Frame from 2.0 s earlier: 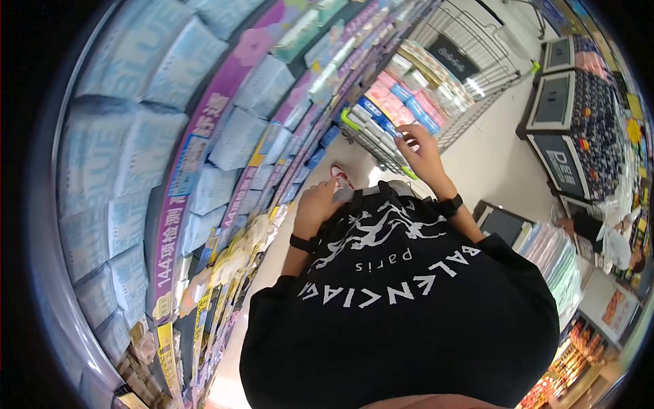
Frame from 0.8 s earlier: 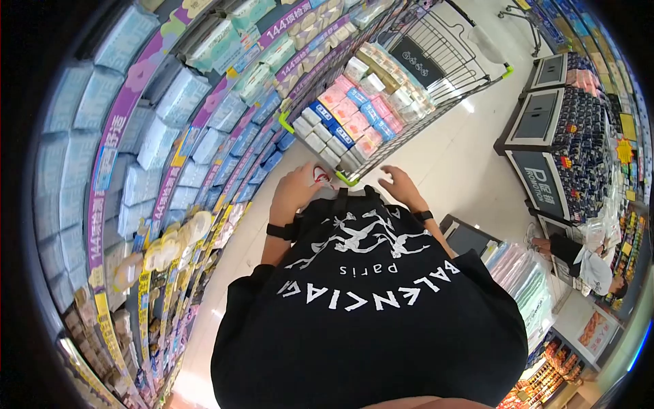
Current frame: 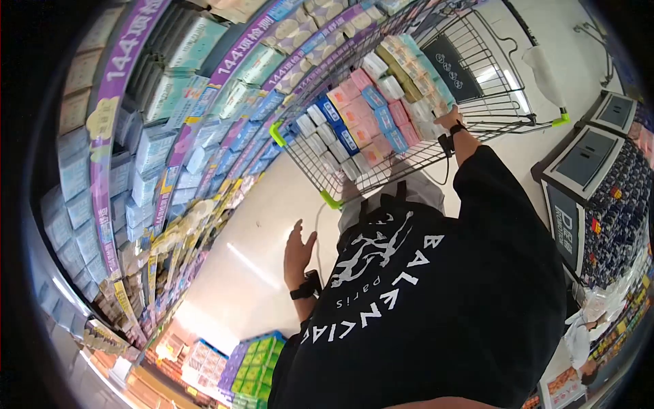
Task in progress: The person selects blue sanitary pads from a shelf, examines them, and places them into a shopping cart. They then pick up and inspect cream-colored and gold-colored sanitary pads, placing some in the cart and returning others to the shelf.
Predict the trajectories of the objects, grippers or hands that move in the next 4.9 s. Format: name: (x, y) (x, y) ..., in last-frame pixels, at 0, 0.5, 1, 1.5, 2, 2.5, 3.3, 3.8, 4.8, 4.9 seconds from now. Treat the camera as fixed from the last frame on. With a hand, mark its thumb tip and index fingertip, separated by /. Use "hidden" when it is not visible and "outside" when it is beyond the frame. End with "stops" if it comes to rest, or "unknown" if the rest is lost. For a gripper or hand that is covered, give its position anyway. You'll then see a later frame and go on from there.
cream sanitary pad pack: hidden (439, 108) (456, 103) (372, 209) (345, 215) (345, 194) (301, 203) (295, 235) (260, 298) (255, 308)
cream sanitary pad pack: hidden hidden hidden hidden hidden (437, 114) (409, 115) (350, 225) (276, 307) (273, 306)
left hand: (315, 234)/(298, 220) (350, 234)/(337, 224) (355, 238)/(342, 226) (376, 210)/(368, 187) (363, 214)/(338, 206) (364, 196)/(336, 190) (293, 210)/(283, 193) (279, 248)/(271, 223) (248, 308)/(247, 278) (255, 319)/(239, 288)
right hand: (434, 121)/(454, 108) (430, 114)/(443, 104) (449, 110)/(456, 105) (384, 224)/(374, 209) (431, 113)/(433, 105) (433, 124)/(433, 121) (423, 117)/(419, 90) (349, 228)/(341, 188) (281, 312)/(252, 292) (281, 316)/(251, 289)

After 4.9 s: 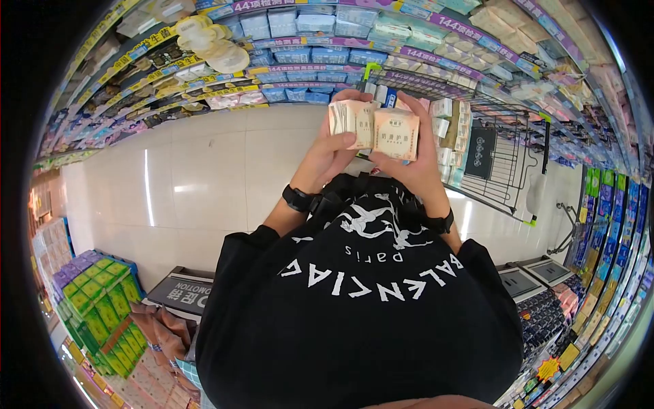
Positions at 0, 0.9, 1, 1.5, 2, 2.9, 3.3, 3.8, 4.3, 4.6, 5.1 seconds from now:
cream sanitary pad pack: (352, 124) (391, 109) (397, 108) (432, 107) (440, 102) (448, 118) (455, 116) (474, 108) (465, 88) (483, 44) hidden
cream sanitary pad pack: (395, 135) (439, 115) (442, 115) (470, 117) (474, 119) (494, 141) (494, 137) (503, 133) (499, 104) (523, 59) hidden
left hand: (351, 128)/(360, 93) (384, 99)/(397, 89) (392, 100)/(402, 92) (438, 104)/(436, 83) (435, 90)/(454, 96) (454, 93)/(468, 104) (461, 87)/(487, 111) (490, 130)/(495, 82) (486, 105)/(474, 66) (502, 55)/(496, 22) unknown
right hand: (376, 156)/(403, 100) (426, 128)/(446, 90) (426, 126)/(454, 91) (462, 123)/(483, 98) (484, 124)/(480, 106) (519, 142)/(495, 115) (516, 140)/(499, 116) (510, 145)/(518, 112) (499, 115)/(509, 97) (524, 62)/(546, 54) unknown

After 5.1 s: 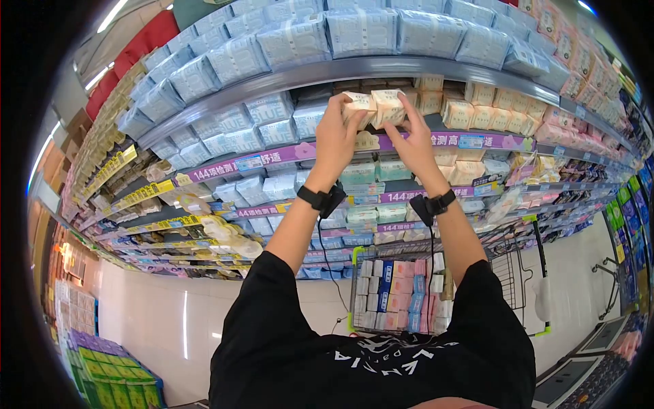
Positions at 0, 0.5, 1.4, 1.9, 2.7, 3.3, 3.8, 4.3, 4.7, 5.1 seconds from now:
cream sanitary pad pack: (359, 108) (354, 115) (349, 119) (349, 119) hidden hidden hidden hidden hidden hidden
cream sanitary pad pack: hidden hidden hidden hidden (464, 298) (415, 361) (362, 388) (362, 384) (363, 389) (358, 393)
cream sanitary pad pack: hidden hidden hidden hidden (476, 288) (444, 342) (411, 384) (395, 389) (401, 383) (398, 390)
left hand: (364, 113)/(348, 101) (347, 116)/(344, 105) (355, 333)/(353, 325) (362, 290)/(351, 288) (363, 291)/(353, 288) (425, 369)/(408, 341) (359, 399)/(348, 370) (353, 393)/(363, 369) (354, 395)/(355, 372) (350, 401)/(349, 377)
right hand: (388, 123)/(399, 95) (382, 122)/(390, 102) (449, 322)/(454, 320) (464, 289)/(473, 297) (469, 284)/(479, 287) (452, 349)/(426, 337) (397, 398)/(425, 374) (382, 400)/(405, 370) (393, 395)/(415, 361) (384, 399)/(416, 371)

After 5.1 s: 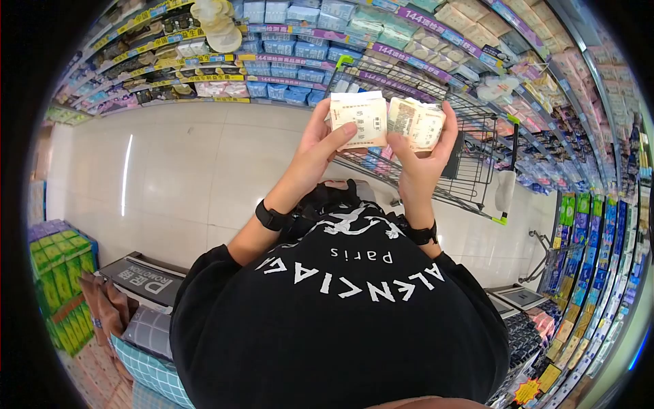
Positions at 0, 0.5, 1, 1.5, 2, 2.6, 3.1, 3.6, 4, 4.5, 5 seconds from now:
cream sanitary pad pack: (359, 121) (351, 129) (341, 146) (333, 155) (310, 127) (292, 85) (244, 24) (234, 16) outside outside outside
cream sanitary pad pack: (416, 124) (410, 119) (383, 108) (361, 112) (364, 125) (334, 82) (287, 26) (277, 15) outside outside outside
left hand: (349, 124)/(351, 99) (348, 139)/(341, 111) (350, 167)/(329, 130) (347, 172)/(320, 134) (306, 143)/(278, 111) (269, 75)/(276, 62) (230, 15)/(253, 17) (215, 12)/(245, 9) outside outside outside
right hand: (397, 131)/(443, 104) (400, 137)/(431, 104) (386, 122)/(400, 88) (366, 124)/(375, 89) (360, 144)/(382, 120) (357, 80)/(341, 71) (289, 18)/(289, 17) (301, 6)/(272, 8) outside outside outside

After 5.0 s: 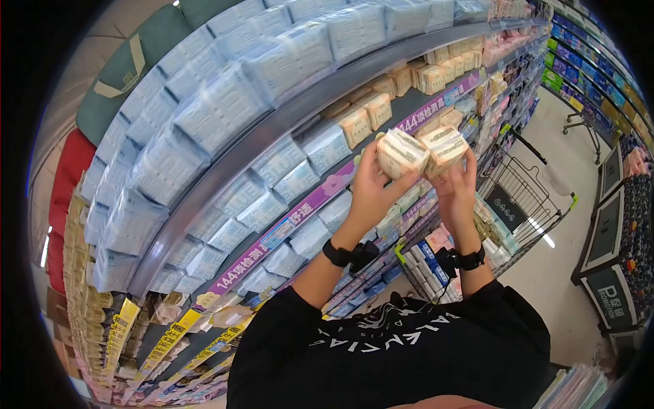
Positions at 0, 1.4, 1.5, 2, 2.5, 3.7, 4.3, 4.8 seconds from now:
cream sanitary pad pack: (402, 154) (399, 94) (398, 94) (401, 88) (401, 89) (398, 94) stops
cream sanitary pad pack: (443, 149) (415, 85) (414, 85) (418, 80) (421, 79) (418, 80) (409, 80) (411, 87)
left hand: (415, 175)/(392, 139) (408, 98)/(392, 74) (408, 98)/(392, 75) (414, 89)/(398, 73) (410, 89)/(393, 77) (397, 95)/(388, 86) (385, 101)/(383, 98) (416, 134)/(415, 117)
right hand: (451, 165)/(457, 143) (418, 96)/(426, 77) (418, 96)/(426, 76) (422, 93)/(430, 70) (430, 91)/(435, 67) (430, 90)/(430, 70) (408, 85)/(415, 70) (429, 101)/(432, 87)

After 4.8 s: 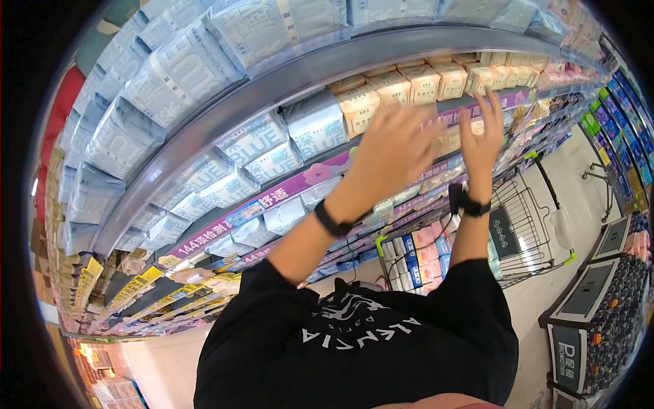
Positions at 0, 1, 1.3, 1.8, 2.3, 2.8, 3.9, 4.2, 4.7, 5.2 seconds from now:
wire shopping cart with green corners: (480, 237) (480, 237) (480, 237) (485, 259) (500, 261) (503, 256) (520, 253) (527, 253) (533, 261) (540, 300)
cream sanitary pad pack: hidden hidden hidden (493, 229) (493, 229) (493, 229) (493, 229) (502, 242) (515, 266) (492, 351)
left hand: (436, 150)/(442, 128) (328, 307)/(336, 292) (383, 281)/(382, 260) (418, 253)/(413, 248) (439, 259)/(431, 256) (446, 260)/(439, 256) (466, 264)/(462, 259) (467, 268)/(465, 263) (466, 273)/(466, 268) (475, 309)/(484, 293)
right hand: (467, 109)/(476, 95) (407, 330)/(419, 324) (451, 304)/(465, 316) (475, 311)/(474, 313) (495, 306)/(494, 308) (500, 307)/(503, 305) (519, 277)/(531, 273) (503, 241)/(513, 232) (519, 262)/(525, 261) (503, 353)/(511, 352)

